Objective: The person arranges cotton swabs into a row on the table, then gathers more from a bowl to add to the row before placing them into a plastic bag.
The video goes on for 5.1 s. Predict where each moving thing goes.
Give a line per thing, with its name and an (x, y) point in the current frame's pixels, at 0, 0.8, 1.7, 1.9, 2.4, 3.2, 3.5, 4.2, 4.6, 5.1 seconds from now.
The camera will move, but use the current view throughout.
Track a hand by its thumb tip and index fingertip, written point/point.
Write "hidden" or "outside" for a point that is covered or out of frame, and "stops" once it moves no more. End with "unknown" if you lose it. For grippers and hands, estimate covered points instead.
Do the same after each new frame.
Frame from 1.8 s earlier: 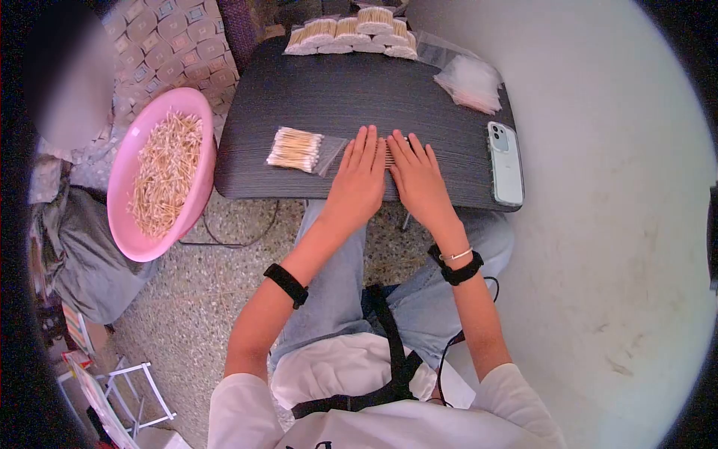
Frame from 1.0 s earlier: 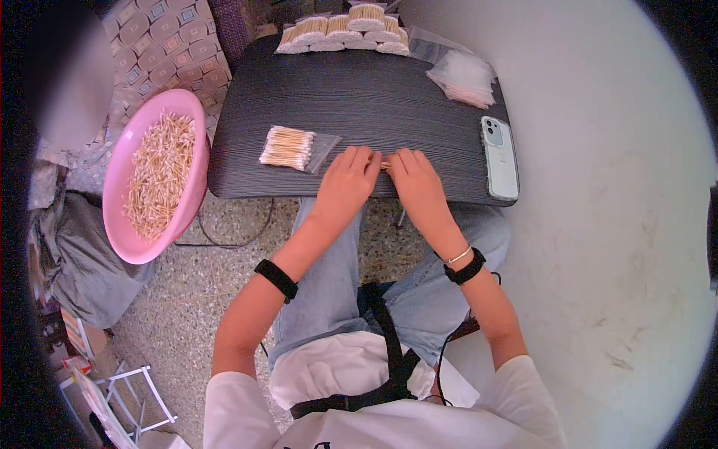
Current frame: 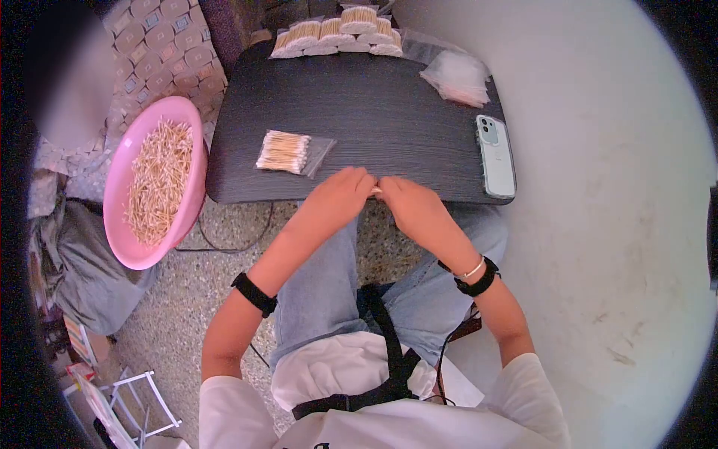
clear zip bag of cotton swabs: (292, 153) (292, 153) (298, 162) stops
small bundle of aligned cotton swabs: (376, 191) (371, 217) (324, 184) (322, 183) (319, 183) hidden hidden hidden hidden hidden
left hand: (368, 197)/(368, 184) (366, 215)/(373, 208) (314, 189)/(308, 185) (312, 191)/(308, 183) (315, 192)/(311, 182) (314, 194)/(310, 179) (315, 196)/(312, 168) (313, 195)/(308, 187) (306, 192)/(307, 180) (302, 192)/(304, 182)
right hand: (383, 195)/(384, 189) (375, 217)/(375, 224) (333, 185)/(330, 204) (332, 184)/(329, 201) (322, 185)/(326, 193) (330, 193)/(335, 192) (323, 189)/(327, 183) (324, 195)/(324, 189) (321, 201)/(321, 165) (324, 189)/(318, 166)

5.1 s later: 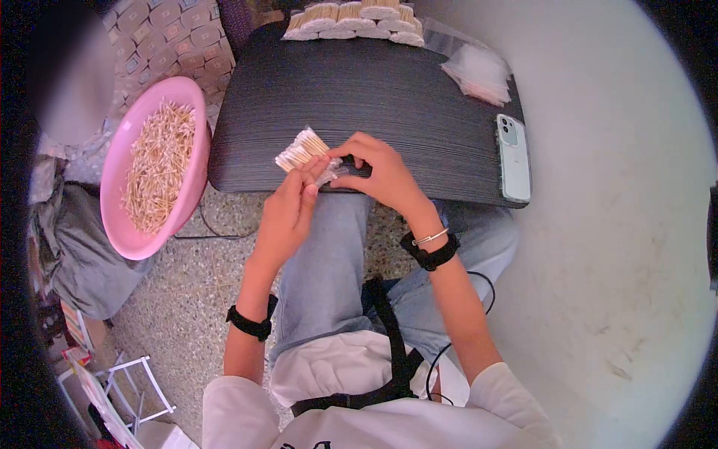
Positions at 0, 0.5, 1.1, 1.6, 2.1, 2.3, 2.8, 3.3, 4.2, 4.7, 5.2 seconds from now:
clear zip bag of cotton swabs: (309, 156) (309, 156) (310, 157) (306, 157) (343, 146) (346, 124) (365, 133) (366, 134) (366, 133) (368, 133) (350, 125)
left hand: (313, 185)/(315, 174) (314, 182)/(308, 183) (315, 185)/(310, 184) (305, 177)/(301, 151) (341, 164)/(332, 128) (357, 142)/(346, 120) (372, 148)/(365, 130) (363, 134)/(365, 130) (352, 117)/(361, 126) (351, 114)/(365, 126) (313, 102)/(349, 110)
right hand: (336, 183)/(331, 157) (333, 183)/(333, 158) (325, 182)/(338, 156) (332, 170)/(335, 154) (382, 122)/(371, 104) (373, 124)/(369, 100) (367, 127)/(371, 118) (372, 123)/(372, 121) (373, 123)/(373, 122) (379, 119)/(375, 116) (349, 136)/(361, 108)

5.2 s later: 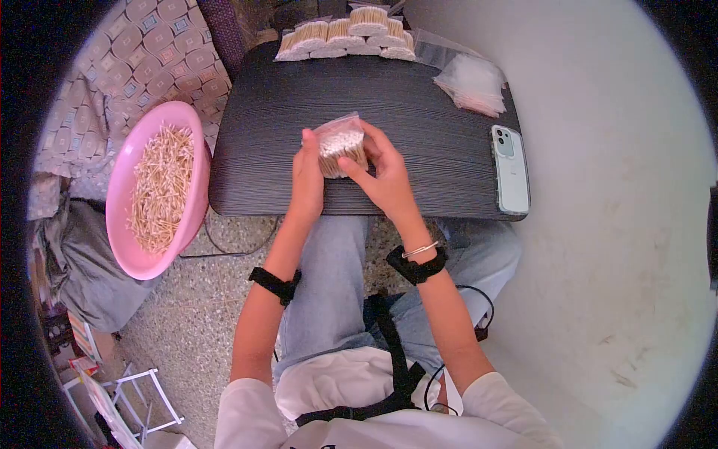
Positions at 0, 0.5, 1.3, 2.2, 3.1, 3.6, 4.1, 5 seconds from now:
clear zip bag of cotton swabs: (341, 148) (350, 144) (348, 144) (352, 147) (353, 157) (356, 164) (358, 171) (356, 171)
left hand: (303, 128)/(340, 132) (339, 139)/(345, 131) (346, 142)/(346, 133) (346, 148)/(346, 134) (348, 147)/(350, 140) (348, 147)/(349, 142) (348, 145)/(352, 149) (356, 152)/(351, 145)
right hand: (340, 159)/(351, 130) (355, 146)/(355, 137) (351, 150)/(355, 136) (355, 150)/(364, 129) (359, 146)/(358, 138) (365, 142)/(361, 142) (364, 143)/(370, 148) (363, 143)/(369, 149)

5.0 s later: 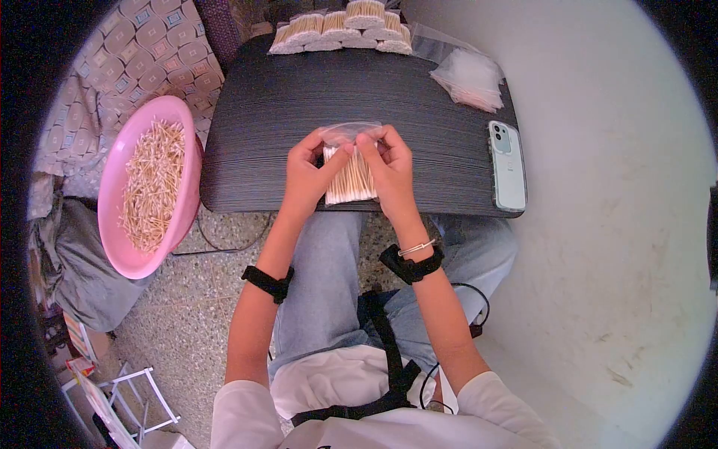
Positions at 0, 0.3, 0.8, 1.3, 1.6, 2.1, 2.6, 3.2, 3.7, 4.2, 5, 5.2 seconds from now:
clear zip bag of cotton swabs: (350, 166) (351, 163) (347, 161) (347, 160) (341, 164) (351, 150) (354, 144) (358, 146) (350, 156) (351, 161) (353, 169) (352, 168)
left hand: (350, 147)/(346, 139) (355, 150)/(347, 138) (348, 151)/(343, 133) (348, 151)/(340, 132) (342, 150)/(332, 128) (344, 140)/(342, 130) (324, 127)/(329, 110) (341, 136)/(336, 124) (333, 133)/(335, 134) (333, 134)/(340, 138) (346, 142)/(347, 146) (345, 139)/(346, 144)
right hand: (358, 137)/(364, 144) (360, 137)/(366, 142) (361, 136)/(361, 138) (361, 135)/(359, 141) (352, 140)/(352, 142) (365, 133)/(364, 119) (347, 143)/(351, 138) (353, 142)/(358, 127) (354, 143)/(357, 141) stops

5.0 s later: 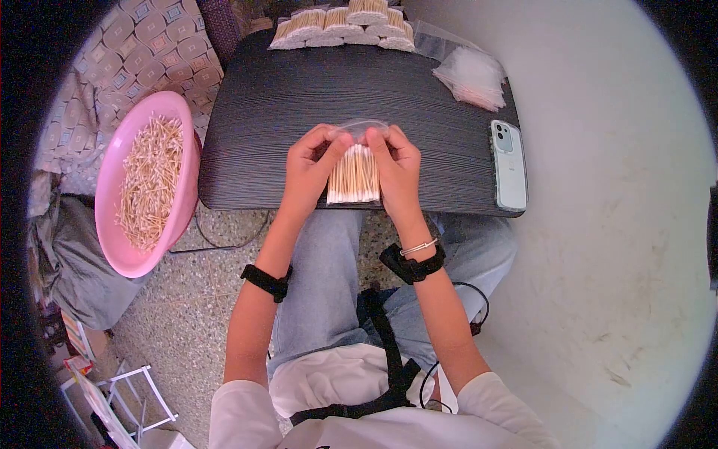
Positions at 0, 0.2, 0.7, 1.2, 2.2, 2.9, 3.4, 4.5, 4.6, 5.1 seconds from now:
clear zip bag of cotton swabs: (355, 166) (353, 165) (353, 158) (358, 156) (355, 156) (366, 150) stops
handful of loose cotton swabs: hidden hidden hidden hidden hidden hidden hidden (146, 173) (138, 167) (113, 169)
left hand: (347, 139)/(348, 143) (346, 136)/(347, 141) (350, 141)/(347, 132) (346, 147)/(345, 137) (330, 130)/(335, 121) (154, 179)/(142, 157) (169, 195)/(142, 161) (153, 184)/(133, 163) (142, 179)/(125, 161) (125, 174)/(109, 160)
right hand: (368, 132)/(361, 144) (367, 133)/(361, 143) (364, 135)/(361, 132) (351, 146)/(350, 134) (374, 129)/(367, 136) (397, 127)/(404, 113) (400, 127)/(409, 111) (400, 128)/(400, 118) stops

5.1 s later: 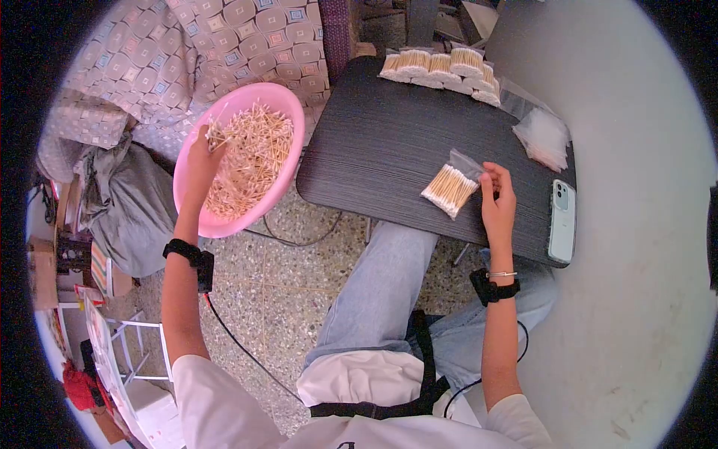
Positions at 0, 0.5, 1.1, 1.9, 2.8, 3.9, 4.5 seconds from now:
clear zip bag of cotton swabs: (453, 185) (453, 185) (453, 185) (453, 185) (441, 193) (358, 177) (378, 158)
handful of loose cotton swabs: (215, 135) (200, 121) (302, 60) (481, 124) (463, 127) stops
single cotton swab: hidden hidden (323, 135) (381, 149) (381, 149) (381, 149) (441, 155)
left hand: (223, 143)/(210, 125) (209, 132)/(198, 122) (316, 77)/(306, 54) (468, 136)/(481, 100) (447, 214)/(454, 195) (365, 195)/(373, 190) (383, 179)/(397, 171)
right hand: (483, 174)/(485, 166) (483, 175)/(484, 166) (482, 176)/(483, 168) (481, 176)/(483, 168) (544, 326)/(545, 320) (423, 186)/(417, 168) (455, 175)/(451, 158)

